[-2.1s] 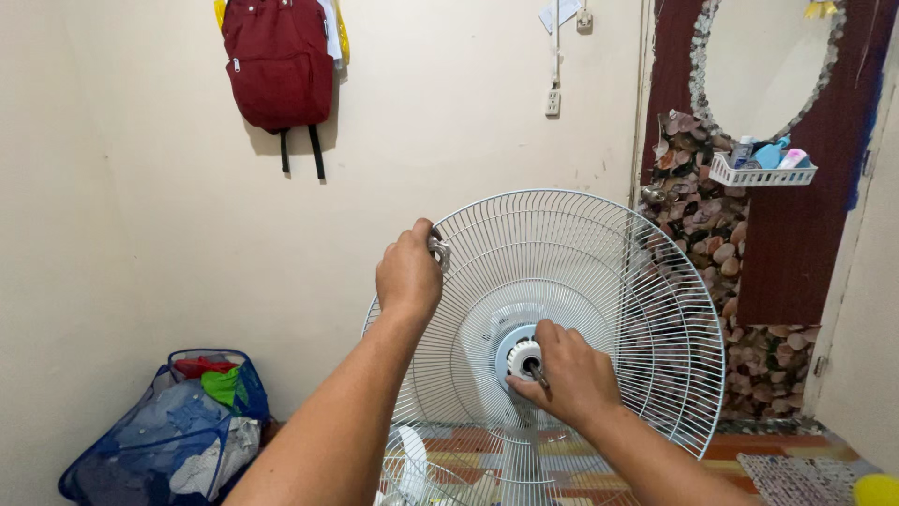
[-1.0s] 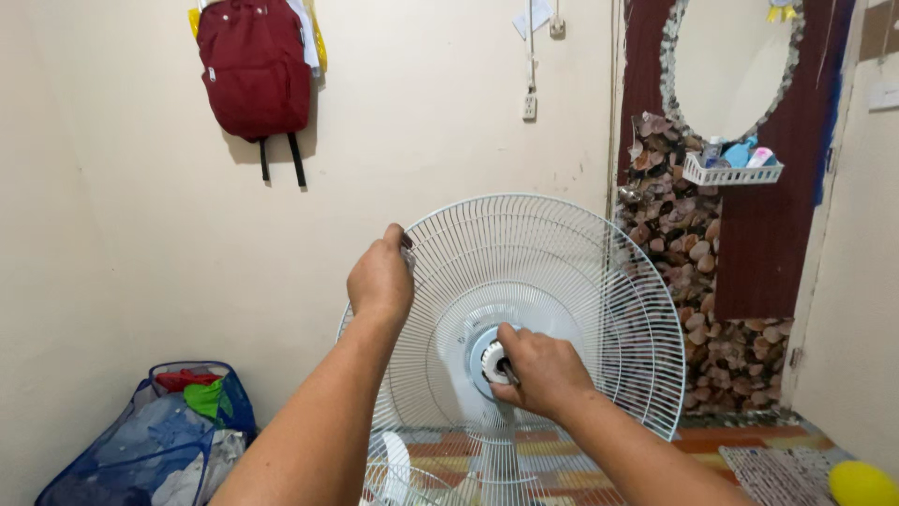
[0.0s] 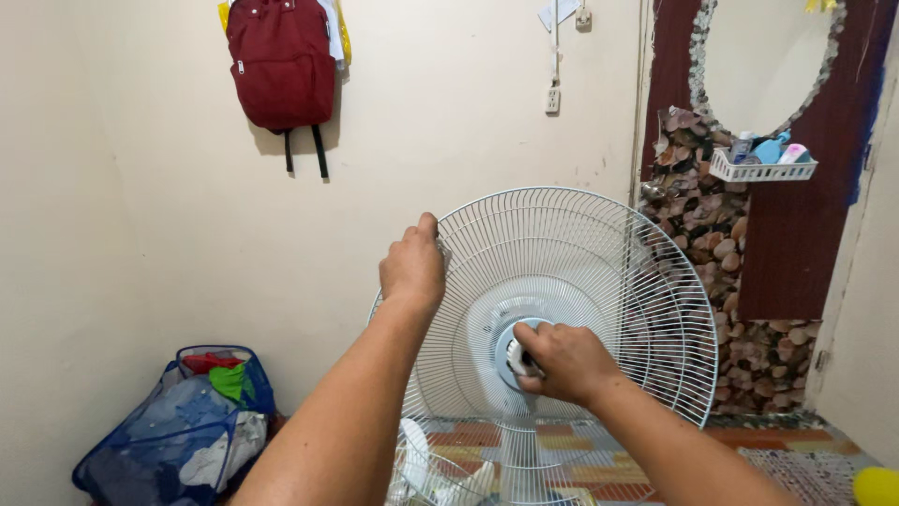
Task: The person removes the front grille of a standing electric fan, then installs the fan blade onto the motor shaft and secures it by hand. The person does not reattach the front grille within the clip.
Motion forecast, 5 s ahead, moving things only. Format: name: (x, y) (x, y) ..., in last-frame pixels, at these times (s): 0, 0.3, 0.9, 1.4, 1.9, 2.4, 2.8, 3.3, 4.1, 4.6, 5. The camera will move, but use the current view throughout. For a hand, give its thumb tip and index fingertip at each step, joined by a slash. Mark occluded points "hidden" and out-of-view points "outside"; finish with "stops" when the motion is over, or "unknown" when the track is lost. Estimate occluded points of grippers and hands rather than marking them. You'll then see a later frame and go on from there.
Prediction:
left hand: (430, 248)/(427, 234) (428, 249)/(422, 233) (431, 246)/(429, 232) (429, 250)/(425, 236) (427, 237)/(439, 227) (435, 233)/(443, 220) (417, 252)/(424, 234) (423, 261)/(418, 216) (413, 258)/(421, 235) stops
right hand: (519, 378)/(526, 338) (518, 383)/(528, 328) (501, 367)/(529, 334) (514, 380)/(532, 330) (513, 377)/(530, 331) (511, 375)/(529, 328) (514, 381)/(527, 322) (536, 372)/(524, 328) (524, 378)/(534, 328) (525, 376)/(533, 330) (520, 372)/(540, 339)

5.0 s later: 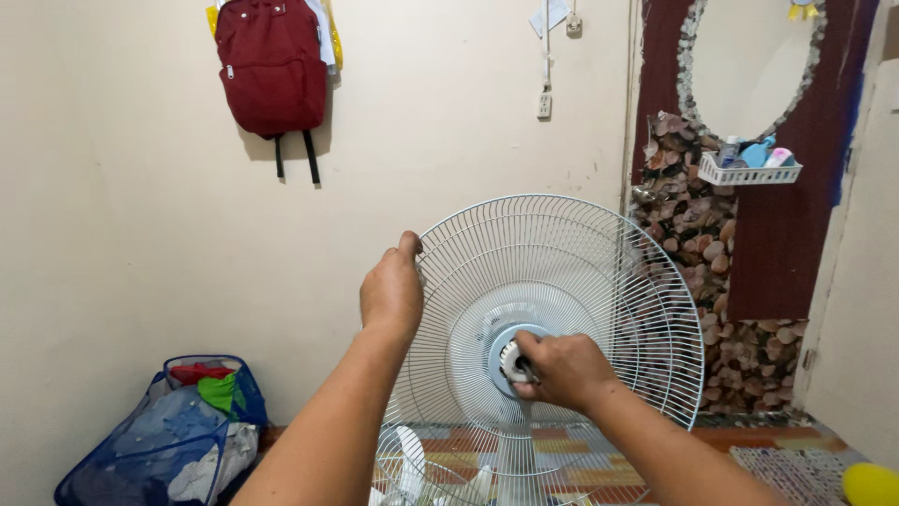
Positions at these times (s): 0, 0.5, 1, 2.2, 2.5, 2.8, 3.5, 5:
left hand: (406, 268)/(412, 249) (408, 270)/(410, 248) (406, 267)/(408, 248) (443, 274)/(452, 216) (429, 265)/(435, 215) (432, 263)/(438, 215) (419, 247)/(422, 232) (446, 249)/(451, 207)
right hand: (513, 382)/(532, 349) (514, 389)/(535, 350) (494, 367)/(537, 372) (498, 381)/(519, 345) (490, 374)/(539, 359) (497, 385)/(509, 347) (494, 387)/(529, 350) (502, 391)/(522, 347)

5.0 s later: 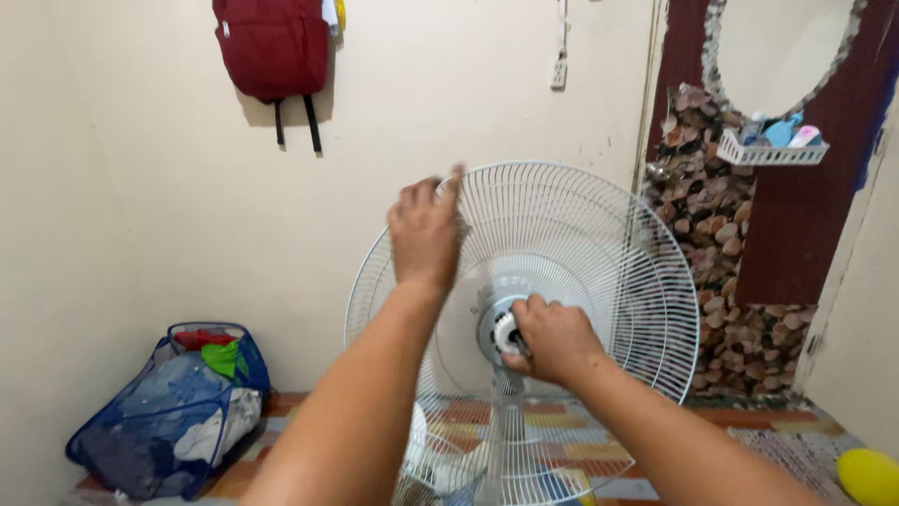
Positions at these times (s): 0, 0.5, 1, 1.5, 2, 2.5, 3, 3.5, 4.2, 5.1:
left hand: (452, 212)/(459, 166) (414, 225)/(426, 213) (412, 225)/(424, 215) (419, 218)/(436, 207) (420, 220)/(441, 202) (423, 218)/(444, 200) (420, 221)/(440, 203) (429, 224)/(445, 198) (435, 233)/(452, 200) (442, 207)/(463, 191)
right hand: (507, 360)/(529, 317) (506, 355)/(532, 318) (509, 357)/(543, 304) (500, 328)/(542, 339) (496, 352)/(525, 314) (510, 359)/(530, 308) (499, 341)/(545, 336) (491, 342)/(527, 316) (521, 354)/(538, 317) (504, 361)/(522, 311)

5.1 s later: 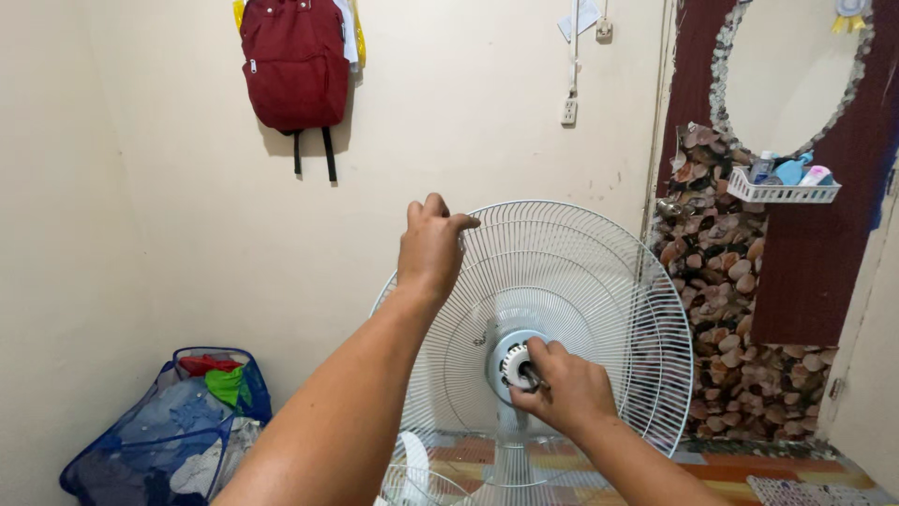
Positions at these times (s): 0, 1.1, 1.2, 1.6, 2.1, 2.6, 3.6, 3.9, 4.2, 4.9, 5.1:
white plastic blade cap: hidden hidden hidden (484, 370) (405, 383) (376, 374) (373, 366) (375, 373) (373, 366) (360, 351) (373, 351)
left hand: (455, 239)/(476, 225) (485, 238)/(504, 221) (462, 267)/(479, 247) (468, 362)/(476, 313) (395, 392)/(404, 357) (367, 381)/(377, 340) (367, 374)/(367, 330) (370, 375)/(369, 332) (369, 371)/(370, 329) (354, 327)/(354, 324) (370, 333)/(373, 342)
right hand: (511, 392)/(530, 342) (515, 388)/(539, 346) (518, 386)/(542, 348) (513, 386)/(540, 351) (512, 385)/(539, 346) (517, 384)/(540, 348) (501, 377)/(538, 349) (510, 377)/(551, 342) (513, 384)/(525, 346) (507, 383)/(537, 332) (511, 384)/(536, 341)

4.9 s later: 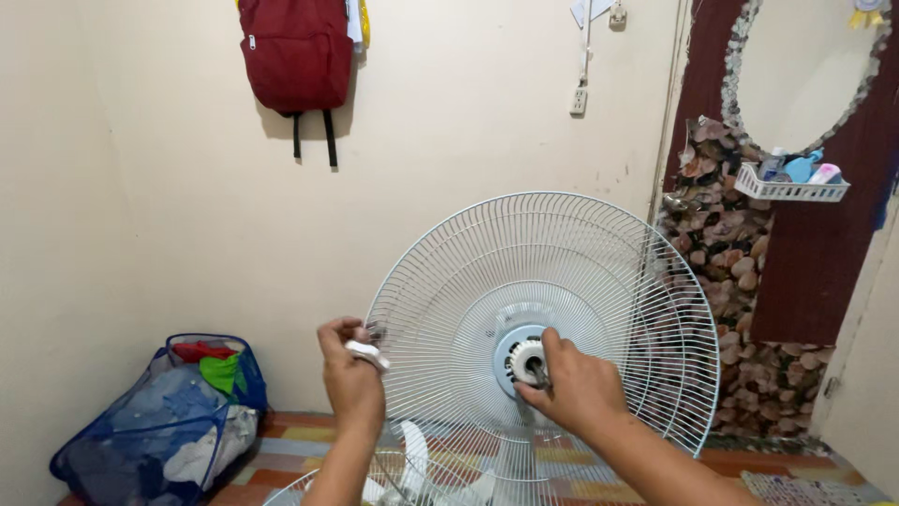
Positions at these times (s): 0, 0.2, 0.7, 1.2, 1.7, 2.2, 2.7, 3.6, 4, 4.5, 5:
white plastic blade cap: (367, 353) (378, 352) (377, 366) (372, 369) (382, 344) (385, 345) (383, 343) (369, 358) (381, 365) (386, 305) (382, 335)
left hand: (360, 328)/(360, 324) (376, 333)/(378, 342) (372, 355)/(378, 359) (369, 348)/(377, 363) (370, 320)/(373, 323) (375, 326)/(377, 326) (375, 336)/(380, 325) (378, 337)/(388, 337) (374, 346)/(387, 353) (383, 304)/(384, 297) (376, 321)/(378, 321)
right hand: (518, 388)/(550, 335) (522, 388)/(548, 344) (519, 387)/(537, 350) (516, 386)/(547, 349) (518, 390)/(530, 337) (520, 386)/(544, 346) (520, 385)/(552, 352) (531, 387)/(548, 343) (523, 386)/(548, 348) (516, 383)/(538, 346) (506, 373)/(551, 351)

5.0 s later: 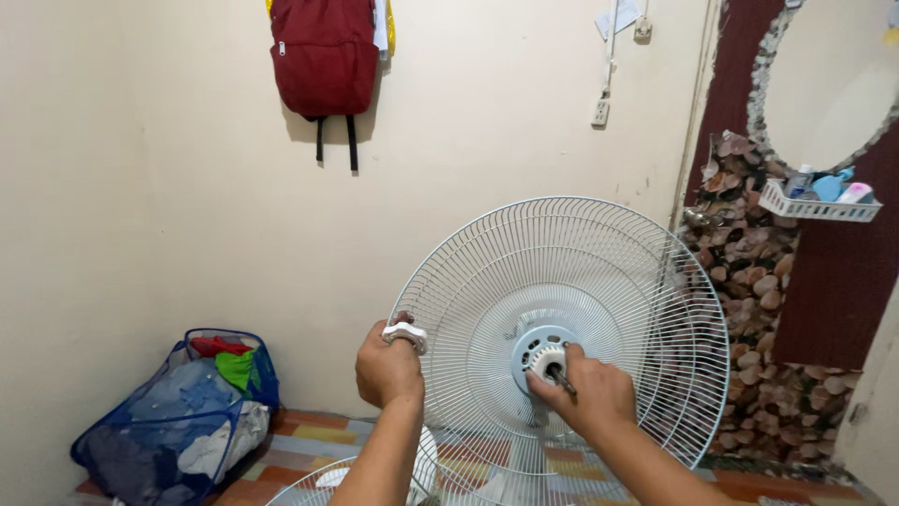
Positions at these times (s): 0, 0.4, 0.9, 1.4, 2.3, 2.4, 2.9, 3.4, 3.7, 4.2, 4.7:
right hand: (527, 377)/(572, 357) (545, 398)/(583, 348) (530, 375)/(569, 355) (543, 387)/(555, 340) (551, 395)/(581, 344) (547, 389)/(565, 334) (533, 365)/(567, 382) (541, 378)/(562, 339) (534, 360)/(567, 371) (538, 384)/(556, 335) (538, 350)/(572, 364)

